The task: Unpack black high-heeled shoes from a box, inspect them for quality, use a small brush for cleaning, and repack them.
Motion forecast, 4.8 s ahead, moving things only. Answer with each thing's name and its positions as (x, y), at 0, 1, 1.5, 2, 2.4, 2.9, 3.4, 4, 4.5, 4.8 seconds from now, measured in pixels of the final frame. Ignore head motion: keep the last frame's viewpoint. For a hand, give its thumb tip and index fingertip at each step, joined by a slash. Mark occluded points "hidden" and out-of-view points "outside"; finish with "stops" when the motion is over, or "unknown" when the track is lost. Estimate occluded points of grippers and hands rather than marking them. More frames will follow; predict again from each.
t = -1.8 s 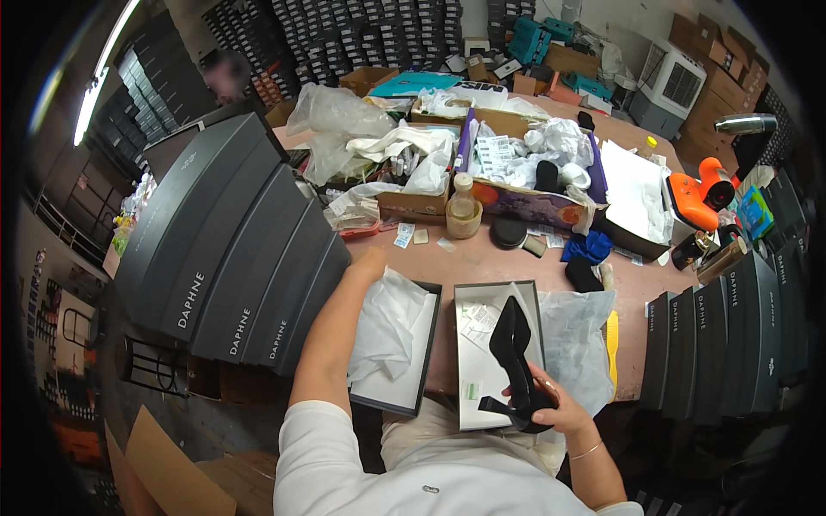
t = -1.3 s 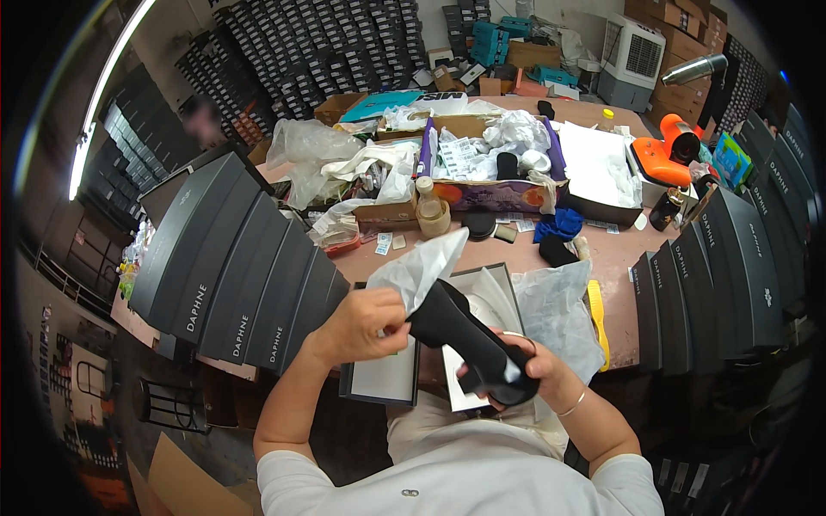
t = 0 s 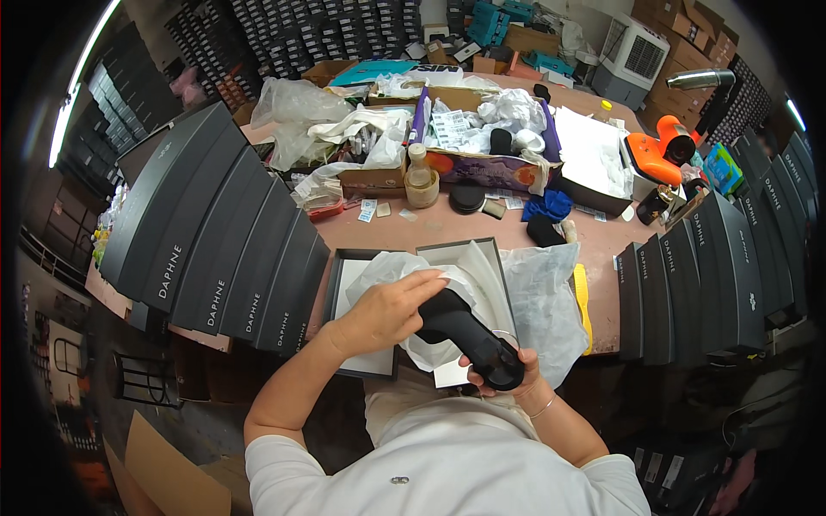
white dust bag: (403, 290) (454, 298) (355, 298) (489, 304) (534, 302) (466, 314) (436, 303) (436, 303) (436, 303) hidden
shoe in white dust bag: (542, 303) (542, 303) (542, 303) (542, 303) (542, 303) (542, 303) (543, 306) (515, 293) (552, 328) (466, 298)
white tissue paper sheet: (483, 277) (483, 277) (483, 277) (434, 290) (457, 304) (444, 290) (447, 298) (431, 285) (431, 285) hidden
left hand: (412, 312)/(442, 280) (485, 424)/(502, 409) (363, 320)/(361, 304) (449, 328)/(446, 290) (469, 326)/(480, 293) (472, 294)/(464, 291) (490, 324)/(483, 314) (495, 289)/(515, 305) (508, 317)/(517, 297) (471, 292)/(464, 277)
right hand: (526, 351)/(468, 340) (469, 304)/(453, 282) (429, 385)/(422, 354) (488, 327)/(480, 311) (530, 337)/(522, 321) (444, 342)/(452, 331) (556, 355)/(585, 327) (531, 275)/(523, 265) (628, 357)/(604, 316) (487, 312)/(497, 268)

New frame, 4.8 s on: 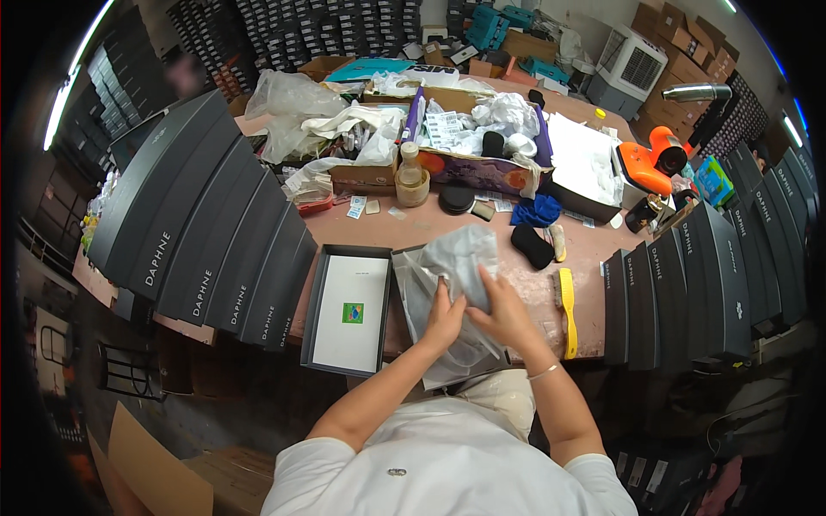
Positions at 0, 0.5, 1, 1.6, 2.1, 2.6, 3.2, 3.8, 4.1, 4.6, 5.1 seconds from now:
grey shoebox base: (448, 316) (448, 316) (440, 316) (733, 288) hidden hidden hidden hidden hidden hidden hidden
grey DAPHNE shoebox lid: (347, 310) (354, 284) (439, 305) (751, 263) (748, 260) stops
grey shoebox base: (183, 206) (183, 206) (183, 206) (183, 206) (183, 206) (197, 213) (468, 314) (475, 309) stops
grey DAPHNE shoebox lid: (148, 183) (148, 183) (148, 183) (148, 183) (148, 183) (185, 166) (468, 303) (410, 288) (361, 299) stops
white dust bag: hidden hidden hidden hidden hidden hidden hidden (469, 320) (461, 327) (440, 322) (396, 324)
left hand: (459, 293)/(452, 279) (364, 324)/(363, 323) (410, 329)/(402, 316) (558, 390)/(589, 315) (164, 374)/(128, 333) (122, 240)/(123, 214) (415, 324)/(422, 326) (359, 308)/(346, 276) (354, 314)/(342, 287) (401, 300)/(415, 293) (328, 297)/(356, 291)
right hand: (475, 314)/(486, 270) (463, 306)/(474, 273) (473, 304)/(481, 309) (780, 295)/(765, 278) (608, 250)/(600, 201) (232, 160)/(256, 163) (506, 326)/(500, 329) (420, 363)/(423, 340) (456, 354)/(467, 341) (458, 350)/(461, 343) (458, 334)/(459, 315)

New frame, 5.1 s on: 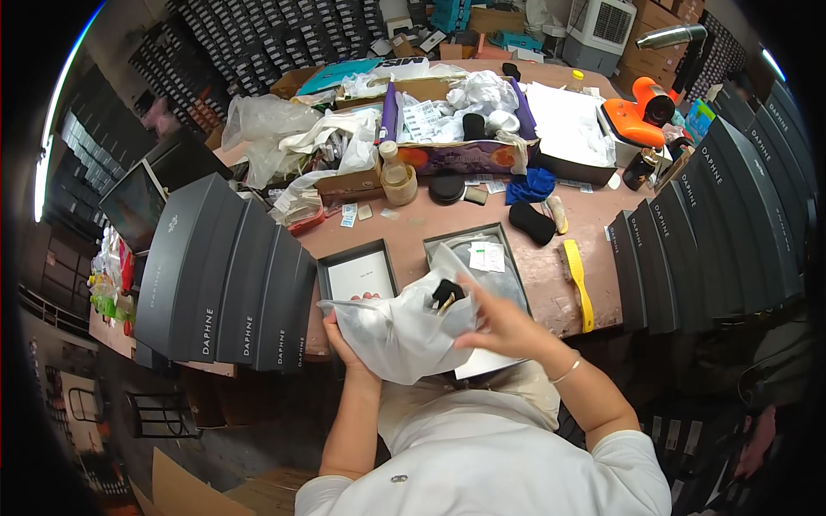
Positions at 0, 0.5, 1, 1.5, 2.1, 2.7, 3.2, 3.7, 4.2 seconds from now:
white dust bag: (400, 329) (397, 350) (442, 346) (308, 267) (339, 300) stops
black high-heeled shoe: (432, 307) (415, 312) (489, 319) (497, 303) (427, 345) (424, 349) (424, 345) (416, 373) (423, 372)
white paper stuffing ball: hidden hidden hidden (482, 286) (424, 326) (462, 311) stops
left hand: (330, 313)/(356, 302) (338, 321)/(366, 300) (358, 308)/(372, 296) (269, 276)/(271, 259) (385, 325)/(434, 320) (384, 330)/(414, 323) (383, 331)/(417, 323) (373, 314)/(385, 312) (387, 324)/(404, 318)
right hand: (462, 329)/(460, 309) (476, 356)/(470, 329) (496, 329)/(487, 303) (529, 337)/(540, 314) (434, 347)/(430, 322) (422, 341)/(426, 337) (395, 350)/(412, 333) (367, 369)/(394, 364) (410, 405)/(409, 363)

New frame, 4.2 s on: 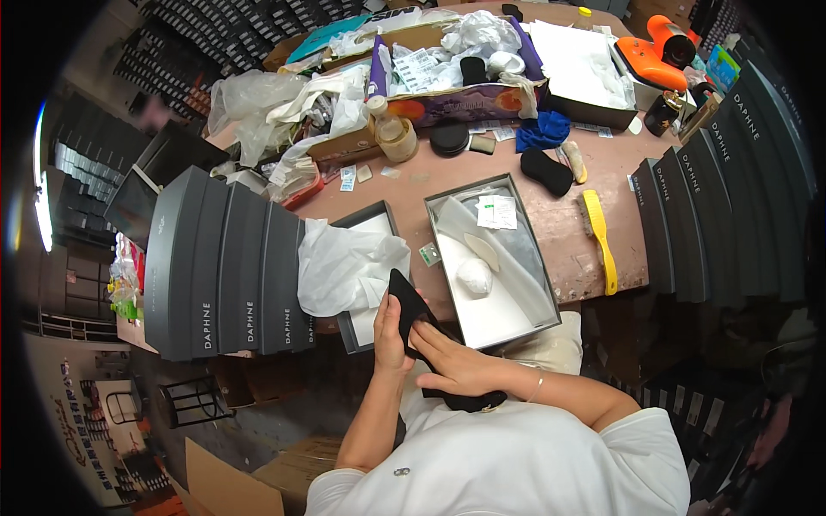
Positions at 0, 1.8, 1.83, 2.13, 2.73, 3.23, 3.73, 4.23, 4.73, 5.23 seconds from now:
white dust bag: (348, 267) (348, 267) (348, 267) (348, 267) (348, 267) (348, 267) (348, 267) (348, 267) (343, 266) (328, 272)
black high-heeled shoe: (432, 343) (444, 318) (443, 318) (445, 323) (438, 319) (427, 310) (394, 296) (386, 286) (469, 252) (437, 243)
white paper stuffing ball: (474, 277) (430, 305) (430, 305) (434, 300) (431, 298) (412, 286) (375, 266) (364, 274) (382, 252) (404, 225)
left hand: (391, 294)/(411, 285) (406, 301)/(444, 295) (408, 303)/(445, 296) (418, 310)/(462, 315) (425, 308)/(457, 318) (430, 298)/(446, 303) (383, 269)/(403, 270) (375, 281)/(385, 272) (366, 282)/(345, 266) (361, 266)/(373, 254)
right hand: (417, 380)/(418, 333) (435, 316)/(424, 294) (432, 315)/(423, 293) (444, 314)/(437, 287) (470, 230)/(466, 205) (406, 290)/(412, 242) (423, 348)/(426, 323) (429, 359)/(402, 278) (547, 246)/(523, 253) (466, 273)/(456, 251)

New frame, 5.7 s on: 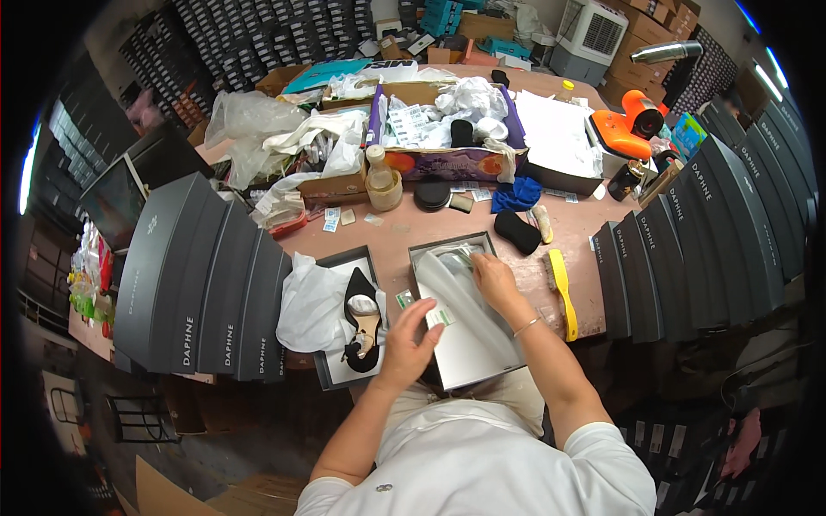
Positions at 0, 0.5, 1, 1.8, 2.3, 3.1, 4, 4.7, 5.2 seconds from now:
white dust bag: (480, 294) (477, 289) (476, 291) (439, 268) (449, 296) (437, 272) stops
black high-heeled shoe: hidden hidden hidden hidden (440, 271) (512, 266) (415, 332) (423, 340) (424, 371)
white paper stuffing ball: hidden hidden hidden hidden hidden (483, 241) (474, 273) stops
white toe insert: hidden hidden hidden hidden hidden (489, 253) hidden (450, 299) (450, 299)
white tissue paper sheet: (458, 299) (457, 295) (446, 288) hidden hidden hidden hidden hidden hidden
left hand: (439, 326)/(431, 304) (469, 339)/(470, 316) (472, 323)/(472, 296) (441, 322)/(453, 318) (427, 334)/(426, 314) (474, 312)/(484, 312) (379, 318)/(415, 322) (368, 333)/(397, 315) (385, 331)/(395, 313)
right hand: (474, 271)/(471, 260) (464, 274)/(461, 263) (475, 287)/(469, 265) (487, 276)/(500, 243) (501, 322)/(500, 302) (536, 293)/(541, 271) (487, 307)/(486, 298) (380, 339)/(400, 328) (379, 372)/(394, 362)

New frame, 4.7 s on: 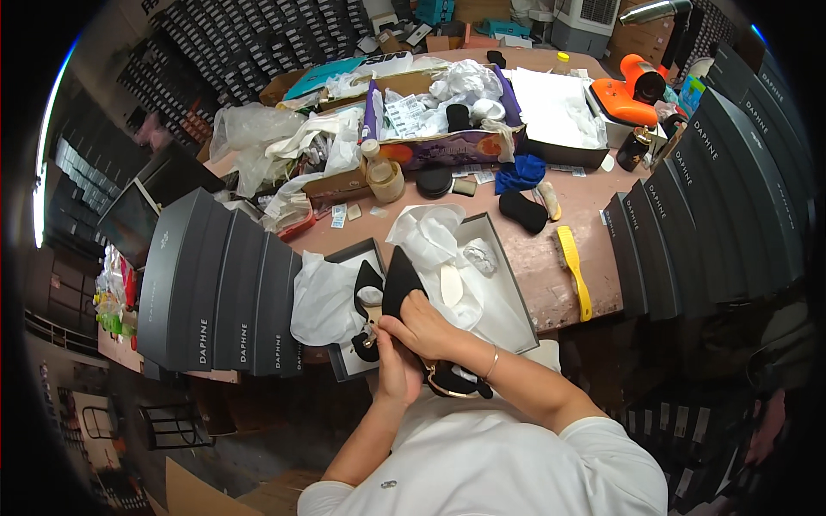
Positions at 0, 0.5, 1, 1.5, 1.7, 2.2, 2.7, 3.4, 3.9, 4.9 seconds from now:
black high-heeled shoe: (426, 328) (429, 359) (434, 361) (432, 339) (435, 343) (424, 340) (442, 340) (435, 331) (436, 337) (431, 341)
white toe insert: (450, 285) (450, 285) (450, 284) (429, 337) (423, 323) (418, 343) (428, 342) (433, 333) (430, 327) (423, 316)
left hand: (369, 324)/(401, 305) (386, 320)/(398, 302) (395, 332)/(436, 324) (386, 323)/(429, 313) (394, 328)/(430, 322) (420, 331)/(424, 321) (436, 343)/(434, 320) (425, 323)/(441, 318) (398, 322)/(441, 319) (420, 332)/(444, 333)
right hand: (382, 329)/(405, 317) (381, 361)/(400, 351) (466, 316)/(458, 293) (451, 363)/(438, 349) (439, 345)/(430, 333) (436, 375)/(427, 362) (420, 356)/(430, 329) (448, 361)/(439, 328) (488, 299)/(486, 287) (477, 258)/(476, 253)

